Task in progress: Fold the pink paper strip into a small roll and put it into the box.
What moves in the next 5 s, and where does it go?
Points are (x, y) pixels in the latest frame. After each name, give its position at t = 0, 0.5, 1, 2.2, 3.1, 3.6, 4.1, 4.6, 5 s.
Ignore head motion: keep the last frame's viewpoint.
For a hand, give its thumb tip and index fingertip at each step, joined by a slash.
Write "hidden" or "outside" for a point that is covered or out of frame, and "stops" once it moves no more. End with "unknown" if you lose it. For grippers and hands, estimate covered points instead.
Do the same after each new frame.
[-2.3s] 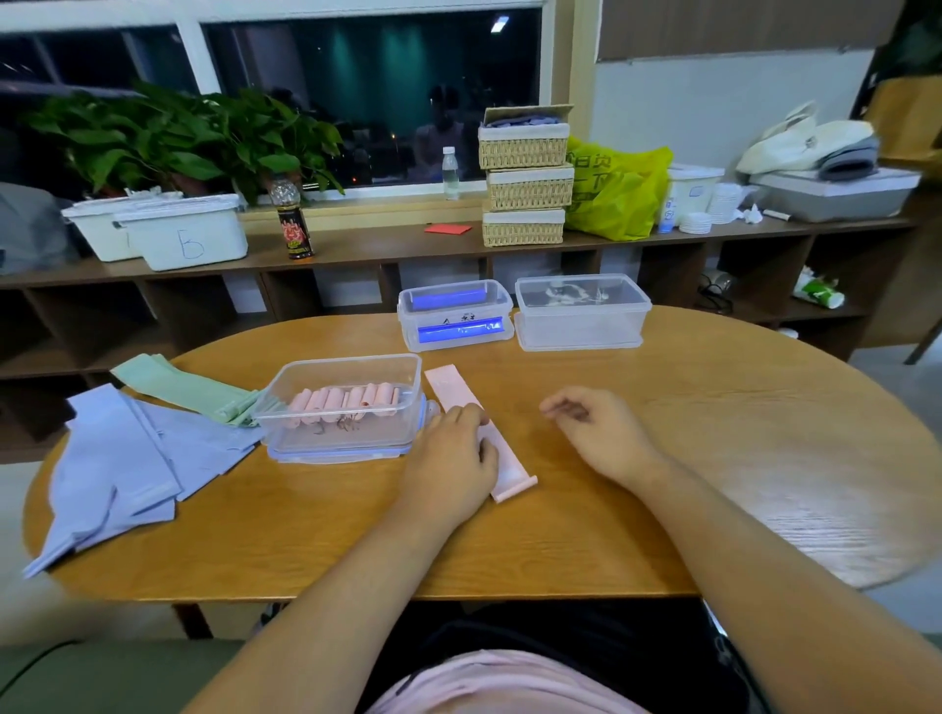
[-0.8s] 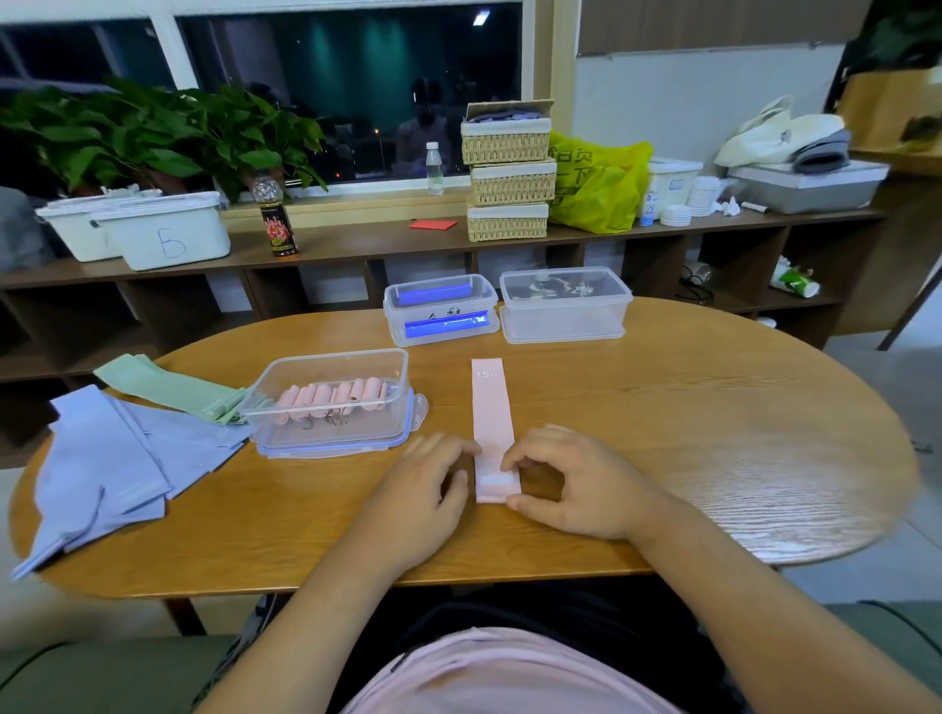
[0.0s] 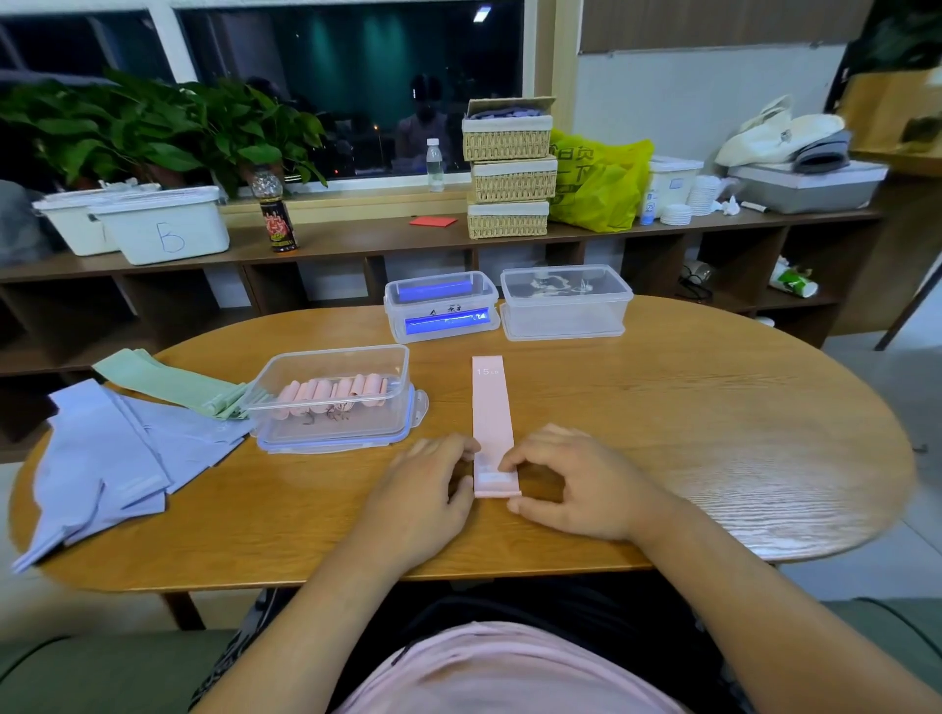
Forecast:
pink paper strip: (493, 425) (493, 423) (493, 426) (493, 421) (490, 407) (490, 400) (489, 391) (489, 384) (489, 380)
left hand: (471, 474)/(483, 444) (488, 485)/(498, 481) (489, 500)/(498, 499) (494, 488)/(490, 450) (489, 464)/(488, 425) (483, 457)/(490, 430) (479, 440)/(468, 398) (480, 432)/(487, 398) (478, 428)/(474, 387)
right hand: (510, 502)/(501, 467) (516, 487)/(509, 480) (515, 504)/(508, 498) (516, 488)/(499, 476) (523, 462)/(501, 447) (511, 445)/(496, 430) (510, 430)/(494, 412) (503, 416)/(496, 395) (501, 401)/(496, 389)

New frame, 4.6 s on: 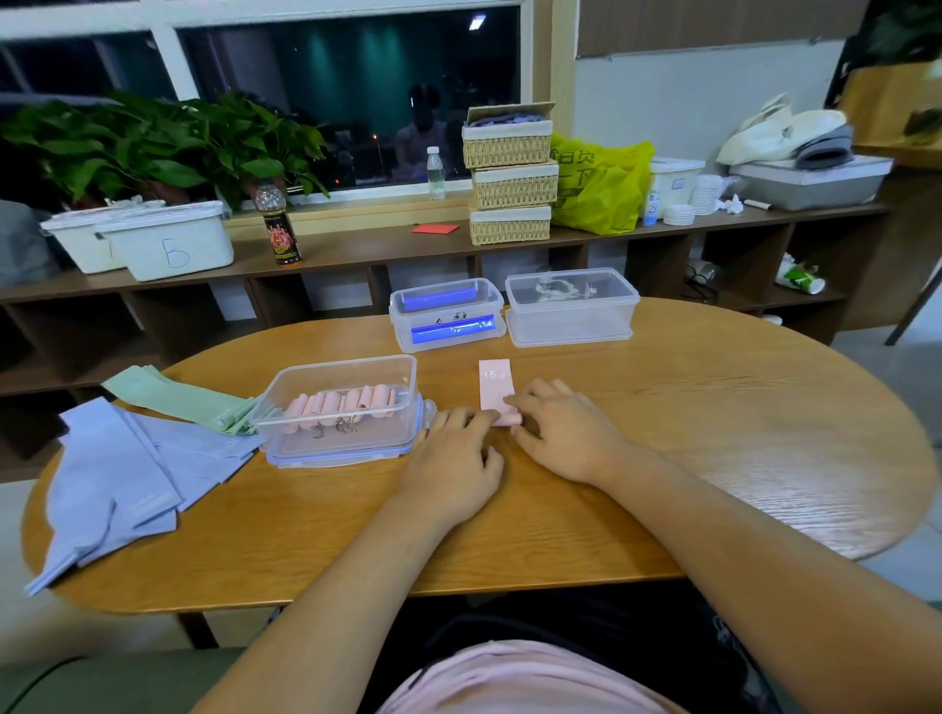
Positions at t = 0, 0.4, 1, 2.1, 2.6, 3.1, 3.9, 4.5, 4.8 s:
pink paper strip: (497, 393) (498, 388) (509, 441) (502, 420) (507, 407) (518, 407) (521, 436) (516, 446) (521, 448)
left hand: (490, 441)/(496, 407) (488, 438)/(483, 396) (484, 467)/(496, 442) (495, 474)/(510, 428) (505, 420)/(489, 385) (507, 417)/(502, 391) (535, 443)/(527, 422) (548, 474)/(531, 415) (546, 471)/(532, 416)
right hand: (513, 425)/(505, 403) (511, 409)/(505, 397) (534, 471)/(524, 460) (531, 459)/(513, 417) (554, 447)/(536, 403) (554, 448)/(536, 416) (530, 452)/(523, 432) (527, 445)/(511, 458) (532, 431)/(506, 443)

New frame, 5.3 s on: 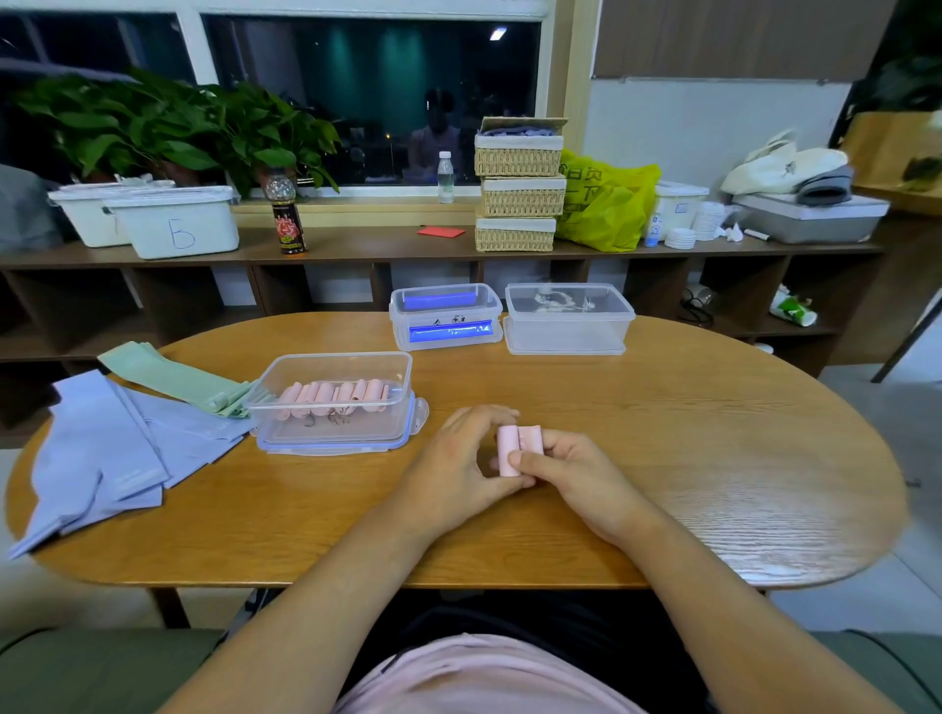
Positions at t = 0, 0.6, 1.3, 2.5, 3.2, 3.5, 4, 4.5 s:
pink paper strip: (517, 448) (522, 444) (438, 390) hidden hidden (410, 394) stops
clear plastic box of pink rolls: (334, 402) (334, 402) (334, 402) (342, 405) (341, 406) (341, 404) (344, 403) (355, 405)
left hand: (530, 480)/(514, 424) (525, 473)/(517, 418) (411, 414)/(406, 367) (290, 402)/(297, 406) (292, 400)/(300, 404) (291, 400)/(300, 404) (242, 392)/(255, 387) (255, 382)/(269, 388)
right hand: (511, 451)/(501, 458) (518, 446)/(511, 433) (431, 384)/(434, 372) (388, 369)/(387, 365) (385, 376)/(391, 377) (397, 356)/(395, 367) (403, 371)/(419, 378) (409, 387)/(411, 389)

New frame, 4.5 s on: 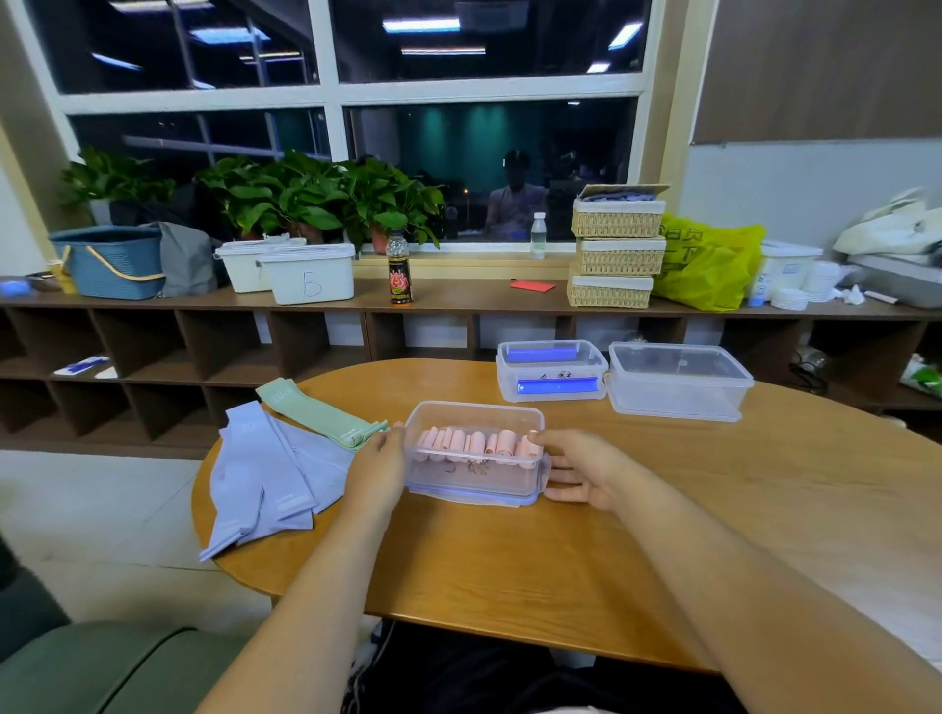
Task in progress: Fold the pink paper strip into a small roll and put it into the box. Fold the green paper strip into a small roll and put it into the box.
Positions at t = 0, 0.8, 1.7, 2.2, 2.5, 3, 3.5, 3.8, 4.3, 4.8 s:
clear plastic box of pink rolls: (474, 452) (427, 367) (414, 365) stops
clear plastic box with blue latches: (551, 369) (551, 369) (551, 369) (551, 369) (551, 369) (551, 367) (489, 410) (480, 414) stops
stack of green paper strips: (319, 414) (319, 414) (319, 414) (319, 414) (319, 414) (319, 405) (319, 407) (317, 404) (339, 343) (488, 238)
left hand: (394, 425)/(401, 430) (369, 355)/(368, 360) (377, 354)/(358, 358) (389, 382)/(380, 374) (386, 420)/(370, 412) (400, 440)/(375, 419) (382, 443)/(374, 415) (380, 428)/(368, 418) (333, 279)/(320, 277) (494, 119)/(487, 114)
right hand: (530, 441)/(529, 442) (486, 356)/(474, 353) (449, 361)/(448, 356) (473, 396)/(474, 378) (524, 400)/(523, 361) (546, 387)/(530, 371) (473, 411)/(454, 405) (462, 418)/(443, 406) (417, 350)/(404, 356) (545, 233)/(476, 301)

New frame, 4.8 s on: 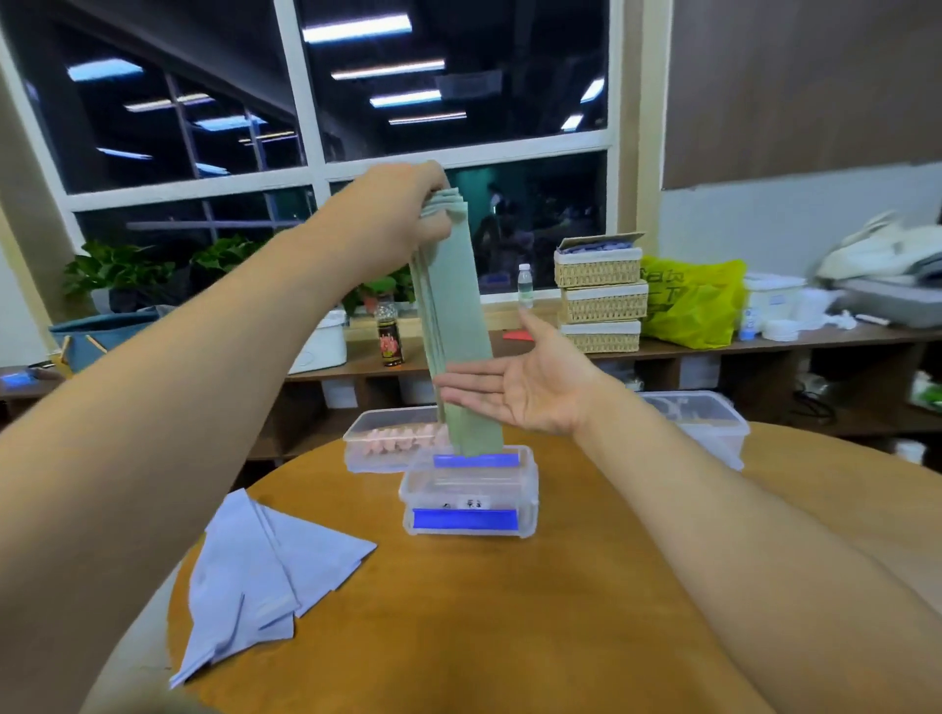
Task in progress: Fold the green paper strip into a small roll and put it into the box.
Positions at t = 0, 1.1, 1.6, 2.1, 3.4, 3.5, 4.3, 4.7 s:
stack of green paper strips: (455, 324) (630, 527) (729, 552) (736, 542) (753, 573) stops
green paper strip: hidden hidden hidden hidden (742, 533) (739, 528) (600, 552) (605, 571)
left hand: (450, 214)/(444, 208) (590, 614)/(603, 590) (751, 650)/(767, 627) (775, 643)/(797, 611) (626, 592)/(628, 594) (624, 589)/(627, 591) (542, 584)/(584, 556) (551, 616)/(591, 601)
right hand: (515, 310)/(453, 381) (615, 445)/(613, 457) (697, 500)/(685, 503) (707, 486)/(707, 481) (761, 582)/(755, 589) (762, 546)/(753, 554) (612, 605)/(610, 610) (620, 664)/(595, 619)

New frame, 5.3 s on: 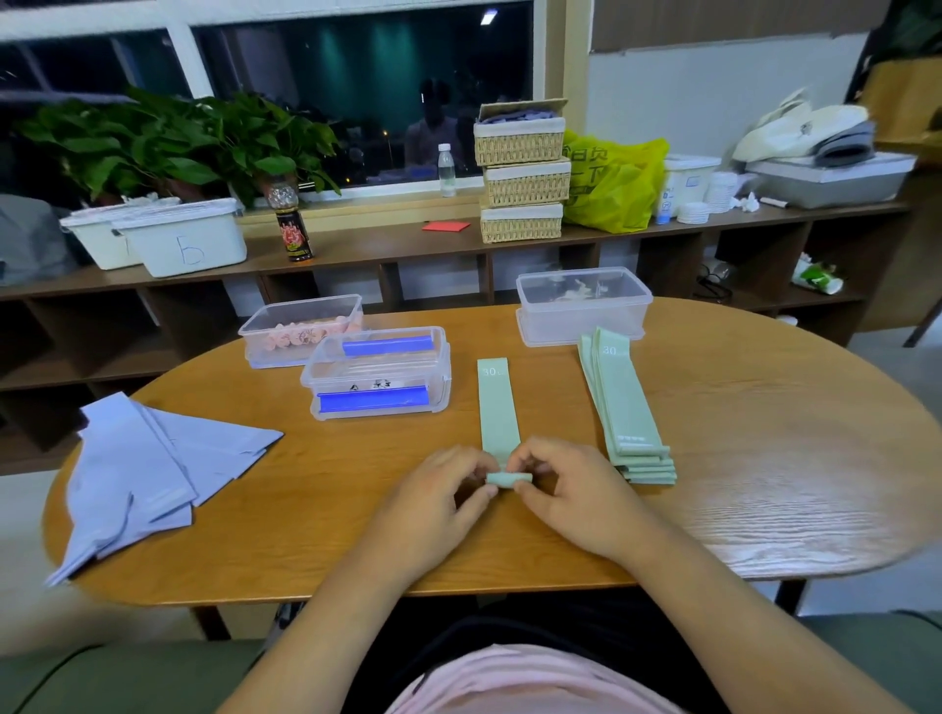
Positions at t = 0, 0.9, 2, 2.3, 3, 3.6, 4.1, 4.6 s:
left hand: (495, 489)/(499, 475) (499, 505)/(508, 481) (504, 511)/(508, 505) (510, 510)/(508, 497) (508, 504)/(501, 470) (493, 493)/(502, 464) (493, 474)/(500, 446) (490, 467)/(488, 425)
right hand: (516, 486)/(508, 475) (527, 502)/(513, 478) (527, 511)/(521, 507) (521, 510)/(519, 500) (519, 501)/(498, 487) (511, 481)/(491, 463) (525, 471)/(509, 462) (518, 463)/(504, 448)

